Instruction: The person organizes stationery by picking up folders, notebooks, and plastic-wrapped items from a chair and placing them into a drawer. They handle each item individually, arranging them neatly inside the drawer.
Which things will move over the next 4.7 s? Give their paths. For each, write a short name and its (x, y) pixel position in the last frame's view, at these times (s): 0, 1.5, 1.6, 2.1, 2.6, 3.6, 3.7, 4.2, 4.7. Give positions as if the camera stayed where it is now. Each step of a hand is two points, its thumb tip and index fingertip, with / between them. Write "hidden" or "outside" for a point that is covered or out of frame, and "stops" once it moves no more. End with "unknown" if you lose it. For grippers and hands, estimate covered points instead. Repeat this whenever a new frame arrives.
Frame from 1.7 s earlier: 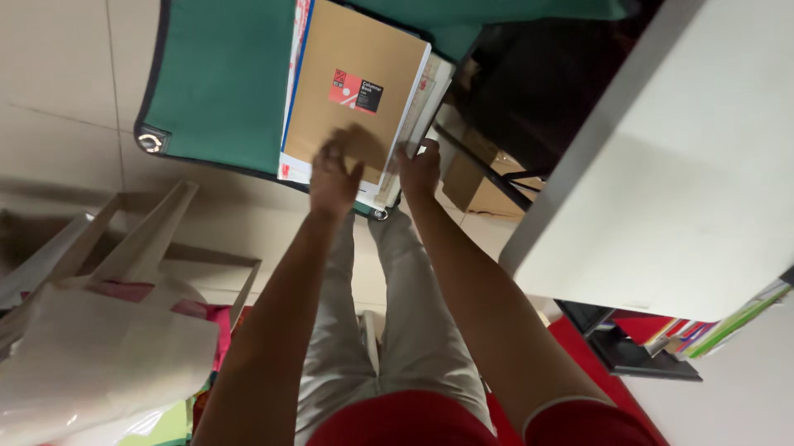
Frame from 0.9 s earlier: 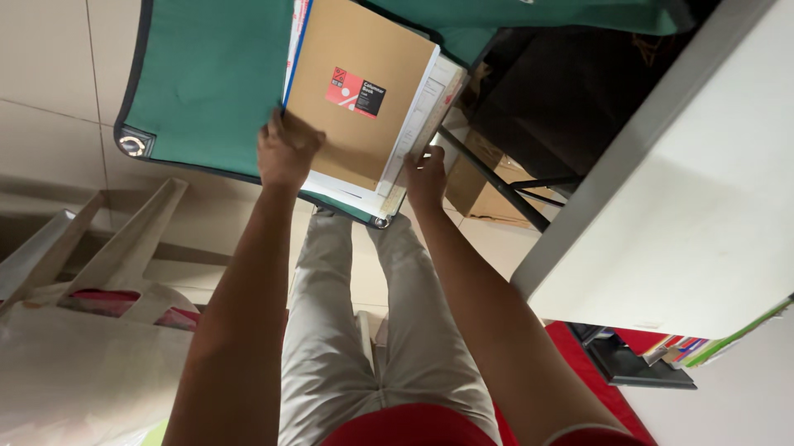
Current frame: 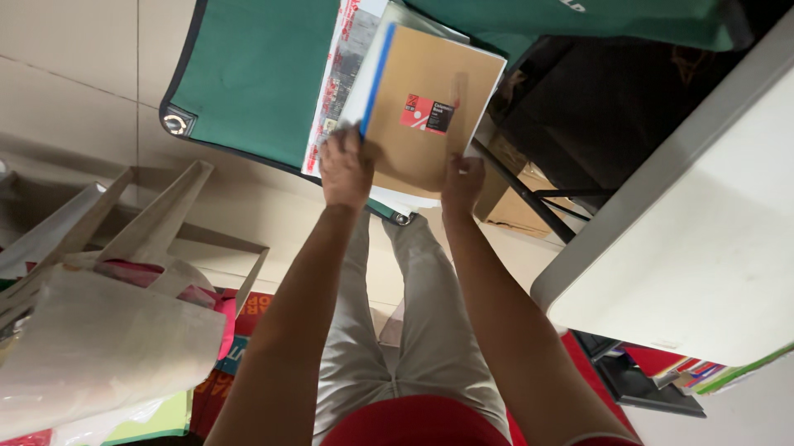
stack of tan notebook and papers: (424, 114) (402, 330) (411, 374) outside (555, 444) outside outside outside outside
left hand: (368, 158)/(352, 122) (343, 318)/(360, 275) (337, 347)/(368, 297) (404, 423)/(445, 380) outside/(583, 424) outside outside outside outside
right hand: (451, 155)/(458, 161) (479, 429)/(495, 395) outside/(502, 442) outside outside outside outside outside outside

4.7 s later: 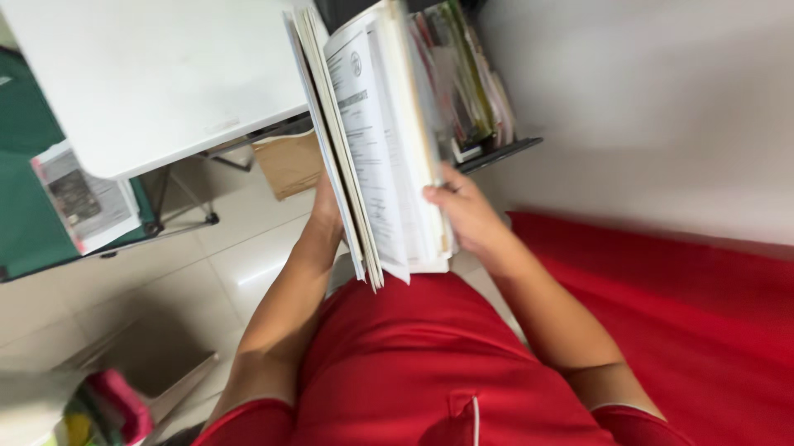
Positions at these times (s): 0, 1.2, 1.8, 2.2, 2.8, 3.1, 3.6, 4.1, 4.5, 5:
stack of tan notebook and papers: (370, 149) (470, 153) (421, 99) (425, 84) (390, 91) (382, 83) (384, 85) (385, 90) (393, 94) (392, 96)
metal ruler: hidden hidden hidden hidden hidden hidden hidden hidden (455, 140) (440, 147)
left hand: (335, 146)/(362, 139) (453, 162)/(414, 142) (408, 133)/(389, 138) (421, 143)/(411, 141) (406, 133)/(400, 143) (409, 134)/(393, 145) (402, 130)/(393, 130) (397, 146)/(385, 134) (392, 127)/(388, 125) (391, 128)/(388, 127)
right hand: (424, 191)/(415, 173) (502, 149)/(493, 156) (441, 95)/(436, 95) (437, 83)/(438, 78) (395, 106)/(407, 96) (381, 103)/(385, 74) (390, 104)/(383, 83) (414, 96)/(419, 110) (461, 143)/(460, 144) (447, 157)/(442, 154)

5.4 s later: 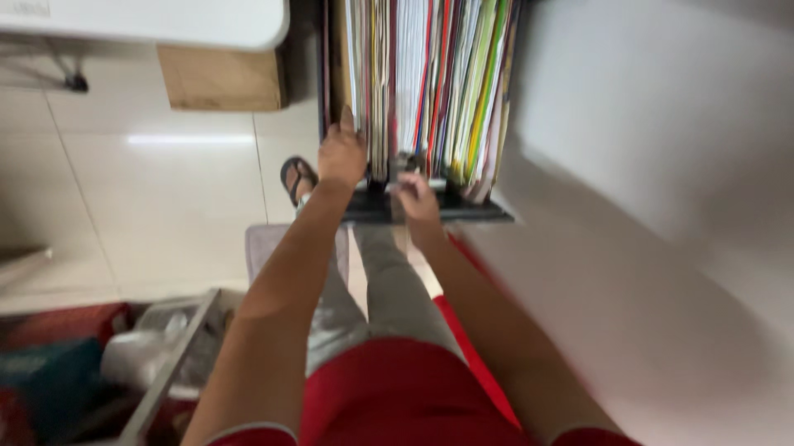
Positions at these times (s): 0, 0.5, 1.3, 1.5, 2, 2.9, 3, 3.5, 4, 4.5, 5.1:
metal ruler: (398, 201) (365, 214) (377, 205) (378, 209) (355, 168) (363, 149) (360, 131) (525, 142) (514, 128) (502, 124) hidden
left hand: (361, 132)/(343, 105) (343, 212)/(334, 203) (329, 193)/(318, 179) (344, 189)/(329, 173) (368, 178)/(348, 148) (373, 181)/(352, 156) (402, 200)/(394, 178) (501, 209)/(514, 192) (486, 192)/(489, 172) (476, 195)/(481, 182) (454, 240)/(458, 218)
right hand: (400, 187)/(400, 173) (403, 214)/(390, 203) (431, 230)/(426, 215) (421, 226)/(418, 209) (356, 201)/(363, 178) (377, 202)/(378, 185) (410, 216)/(409, 206) (527, 191)/(530, 178) (511, 167)/(511, 153) (490, 175)/(499, 156) (458, 226)/(457, 210)

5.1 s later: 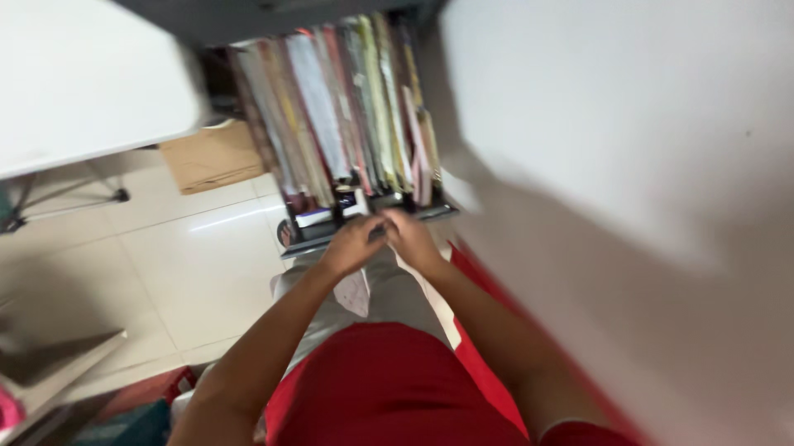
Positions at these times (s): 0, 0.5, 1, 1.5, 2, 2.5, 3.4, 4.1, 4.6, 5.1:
left hand: (386, 239)/(386, 219) (233, 322)/(227, 295) (43, 405)/(34, 377) outside outside outside outside outside outside outside
right hand: (386, 226)/(384, 212) (269, 307)/(260, 296) (57, 375)/(53, 361) outside outside outside outside/(12, 176) outside outside outside

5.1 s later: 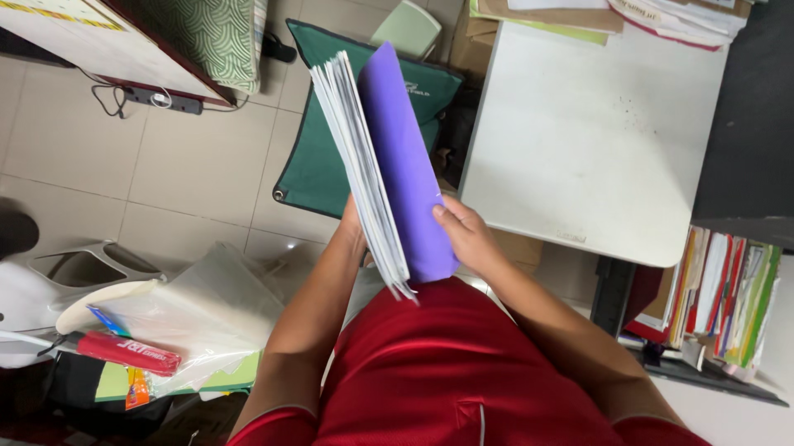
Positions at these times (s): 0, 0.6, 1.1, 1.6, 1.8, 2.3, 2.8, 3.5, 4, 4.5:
plastic-covered document stack with purple folder: (382, 173) (411, 176) (386, 196) (420, 222) (469, 243) (618, 341) (702, 389) (742, 357) (769, 350) (763, 370)
left hand: (361, 158)/(394, 157) (365, 162)/(399, 161) (371, 178)/(409, 184) (417, 212)/(446, 222) (460, 240)/(483, 251) (603, 350)/(611, 358) (694, 404)/(694, 412) (737, 372)/(734, 371) (777, 349)/(768, 339) (758, 367)/(756, 357)
right hand: (436, 210)/(420, 199) (429, 247)/(440, 205) (412, 265)/(411, 239) (461, 306)/(464, 278) (516, 337)/(518, 309) outside outside outside outside outside

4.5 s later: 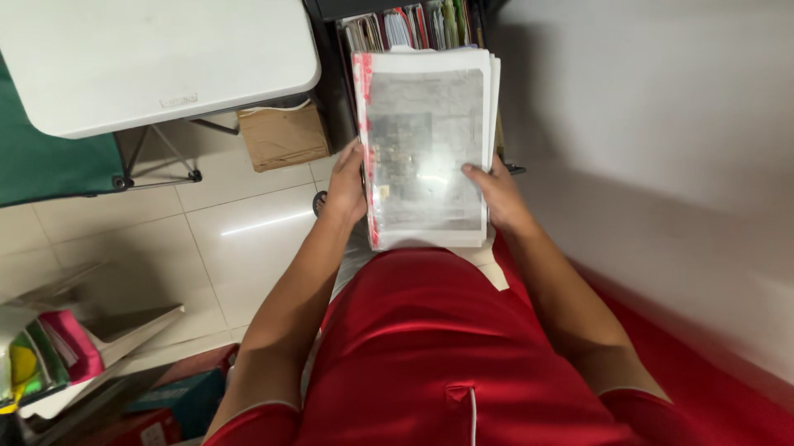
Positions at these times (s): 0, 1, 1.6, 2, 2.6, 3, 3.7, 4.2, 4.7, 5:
plastic-covered document stack with purple folder: (424, 149) (432, 176) (393, 101) (402, 92) (359, 78) (363, 83) (360, 78) (359, 88) (359, 93) (356, 83)
left hand: (362, 150)/(372, 139) (387, 176)/(386, 171) (365, 126)/(353, 113) (380, 123)/(364, 110) (385, 145)/(357, 124) (383, 143)/(363, 125) (374, 145)/(360, 115) (366, 139)/(353, 108) (377, 125)/(367, 103) (378, 114)/(367, 108)
right hand: (466, 170)/(469, 155) (445, 188)/(444, 183) (400, 111)/(402, 110) (408, 100)/(409, 98) (357, 99)/(372, 70) (360, 85)/(360, 54) (356, 88)/(360, 51) (395, 153)/(396, 146) (388, 136)/(385, 123) (382, 148)/(389, 136)

